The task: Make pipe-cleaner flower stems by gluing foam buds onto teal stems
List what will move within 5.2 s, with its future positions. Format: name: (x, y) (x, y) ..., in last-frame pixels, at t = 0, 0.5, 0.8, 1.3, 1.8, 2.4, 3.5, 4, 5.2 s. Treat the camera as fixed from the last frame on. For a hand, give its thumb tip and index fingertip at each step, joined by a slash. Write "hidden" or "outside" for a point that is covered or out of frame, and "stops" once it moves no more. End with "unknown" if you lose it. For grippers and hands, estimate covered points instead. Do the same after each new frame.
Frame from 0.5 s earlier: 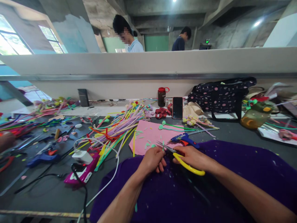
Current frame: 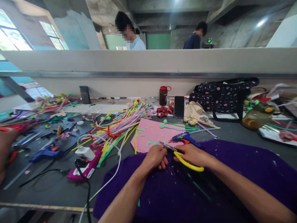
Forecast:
red and yellow handled scissors: (178, 154) (184, 147) (185, 152) (178, 156) (177, 155) (187, 148) (238, 163) stops
teal pipe-cleaner stem with green bud: (139, 203) (139, 203) (139, 203) (139, 203) (139, 203) (139, 203) (139, 203) (145, 173) (167, 167)
small mint-green foam piece: (164, 145) (164, 143) (161, 139) (163, 141) (165, 143) (159, 140) hidden hidden hidden
left hand: (168, 152)/(168, 157) (167, 148)/(167, 150) (165, 144)/(164, 145) (167, 150)/(168, 150) (167, 151)/(170, 153) (161, 141)/(160, 143) (150, 135)/(150, 135) (154, 150)/(152, 152) (163, 145)/(162, 146)
right hand: (176, 158)/(173, 156) (181, 153)/(179, 143) (181, 161)/(177, 145) (175, 164)/(172, 153) (176, 162)/(172, 157) (183, 155)/(180, 146) (241, 162)/(236, 152) (191, 151)/(187, 143) (163, 149)/(166, 152)

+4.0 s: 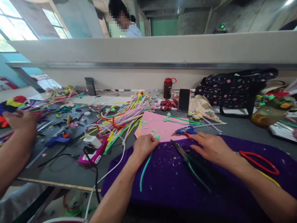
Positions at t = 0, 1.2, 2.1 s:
teal pipe-cleaner stem with green bud: (147, 162) (168, 158) (167, 164)
left hand: (157, 141)/(154, 143) (165, 138)/(164, 139) (166, 143)/(166, 143)
right hand: (194, 145)/(190, 136) (165, 141)/(168, 144) (172, 148)/(170, 141)

